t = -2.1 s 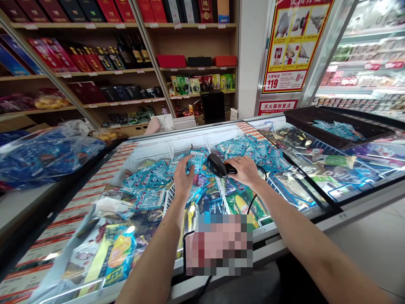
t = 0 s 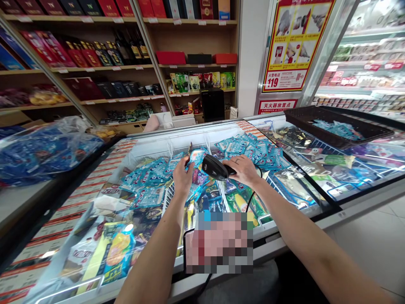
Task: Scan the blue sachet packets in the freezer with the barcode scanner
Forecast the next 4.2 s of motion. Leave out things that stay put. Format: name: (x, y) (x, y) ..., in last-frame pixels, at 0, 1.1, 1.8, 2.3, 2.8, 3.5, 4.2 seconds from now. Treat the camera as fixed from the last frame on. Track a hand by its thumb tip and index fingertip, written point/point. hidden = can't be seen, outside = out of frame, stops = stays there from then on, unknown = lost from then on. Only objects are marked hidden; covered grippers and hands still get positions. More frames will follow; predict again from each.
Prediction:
black barcode scanner: (216, 167) (230, 153) (229, 154) (229, 154) (227, 154) (220, 162) (219, 164)
blue sachet packet: hidden hidden (210, 167) (204, 165) (195, 160) stops
left hand: (194, 163)/(192, 159) (196, 166)/(194, 166) (209, 170)/(207, 168) (207, 170)/(199, 157) (193, 163)/(187, 159) (191, 163)/(188, 164) (192, 163)/(190, 162)
right hand: (225, 174)/(222, 164) (235, 161)/(237, 152) (235, 162)/(236, 152) (235, 163)/(236, 153) (234, 163)/(234, 154) (229, 168)/(227, 159) (227, 171)/(226, 161)

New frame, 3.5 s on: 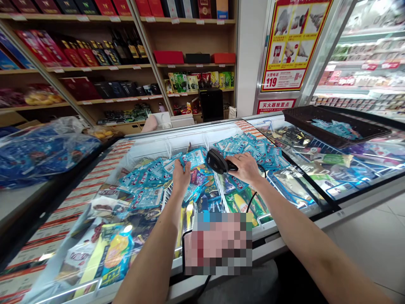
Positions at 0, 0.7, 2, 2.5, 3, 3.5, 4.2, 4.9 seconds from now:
black barcode scanner: (219, 162) (218, 164) (236, 146) (243, 140) (248, 145) (249, 145) (242, 150) (226, 153)
blue sachet packet: hidden hidden hidden hidden (238, 168) (241, 169) (228, 171) (213, 167)
left hand: (190, 163)/(187, 165) (191, 163)/(188, 163) (194, 166)/(192, 157) (198, 166)/(192, 158) (232, 176)/(229, 159) (249, 180)/(246, 161) (232, 178)/(230, 161) (212, 172)/(205, 160)
right hand: (228, 168)/(226, 160) (226, 171)/(225, 161) (241, 156)/(243, 147) (248, 150)/(251, 142) (253, 155)/(256, 146) (254, 154)/(257, 145) (249, 158)/(250, 150) (232, 161)/(233, 152)

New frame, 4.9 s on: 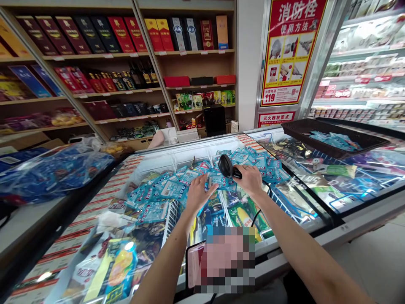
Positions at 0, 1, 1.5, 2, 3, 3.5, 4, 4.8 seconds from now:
black barcode scanner: (228, 167) (229, 169) (228, 171) (227, 173) (215, 183) (214, 183) (212, 178) (209, 181)
blue sachet packet: (216, 181) (210, 179) (205, 180) (199, 181) (198, 174) (198, 175) (197, 175) (194, 177)
left hand: (216, 186)/(208, 174) (207, 183)/(204, 180) unknown
right hand: (234, 174)/(234, 166) (236, 177)/(236, 169) (235, 179)/(235, 171) (235, 180)/(234, 172) (224, 189)/(221, 177) (223, 188)/(221, 178) (221, 184)/(219, 175) (219, 188)/(217, 179)

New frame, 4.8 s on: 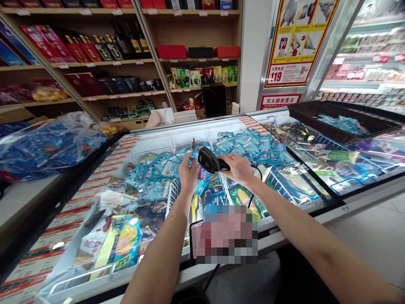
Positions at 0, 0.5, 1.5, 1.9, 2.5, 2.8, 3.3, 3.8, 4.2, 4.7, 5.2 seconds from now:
black barcode scanner: (211, 161) (212, 160) (213, 162) (213, 162) (232, 144) (231, 147) (230, 148) (229, 149) (230, 148) (221, 161) (220, 166)
blue sachet packet: hidden hidden hidden hidden hidden (211, 159) (209, 161) (208, 161) (197, 158) stops
left hand: (195, 160)/(195, 154) (196, 160)/(195, 153) (192, 159)/(190, 154) (192, 159)/(189, 153) (193, 161)/(191, 151) (213, 165)/(213, 156) (214, 166)/(209, 156) (213, 167)/(207, 156) (197, 156)/(189, 154) stops
right hand: (221, 168)/(218, 159) (221, 168)/(220, 158) (222, 170)/(221, 160) (223, 169)/(222, 159) (238, 156)/(238, 145) (236, 157)/(238, 146) (236, 158)/(237, 148) (235, 159)/(236, 149) (237, 158)/(237, 149) (231, 167)/(228, 159) (229, 171)/(227, 163)

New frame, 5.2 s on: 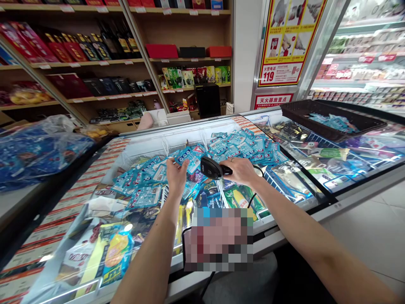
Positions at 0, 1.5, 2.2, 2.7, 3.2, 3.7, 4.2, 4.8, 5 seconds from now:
black barcode scanner: (213, 169) (226, 151) (224, 153) (224, 154) (218, 157) (215, 162) stops
blue sachet packet: hidden (215, 162) (209, 161) (206, 162) (196, 158) (196, 157) stops
left hand: (188, 160)/(179, 159) (210, 172)/(214, 167) (208, 168)/(202, 162) (207, 169)/(198, 161) (196, 164)/(191, 155) stops
right hand: (223, 174)/(220, 166) (233, 160)/(233, 150) (231, 161)/(231, 153) (230, 161)/(231, 153) (226, 165)/(225, 156) (224, 168)/(222, 159) stops

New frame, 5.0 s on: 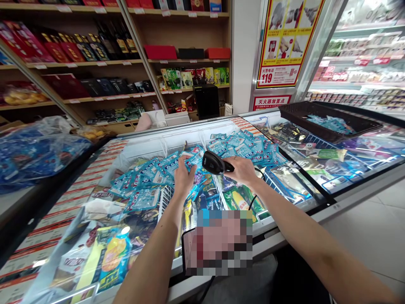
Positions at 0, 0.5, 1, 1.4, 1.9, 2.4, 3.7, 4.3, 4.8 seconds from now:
black barcode scanner: (215, 163) (227, 152) (227, 152) (224, 156) (225, 157) (222, 156) (214, 164) stops
blue sachet packet: hidden hidden (221, 170) (218, 171) (210, 169) (199, 161) (194, 159) stops
left hand: (195, 166)/(190, 158) (199, 168)/(197, 156) (213, 175)/(213, 174) (217, 179)/(216, 165) (212, 175)/(208, 160) (198, 166)/(191, 160) (195, 164)/(191, 156) stops
right hand: (224, 171)/(222, 161) (234, 161)/(235, 153) (234, 161)/(235, 153) (230, 164)/(231, 156) (231, 164)/(232, 156) (230, 164)/(229, 156) (223, 172)/(222, 161) stops

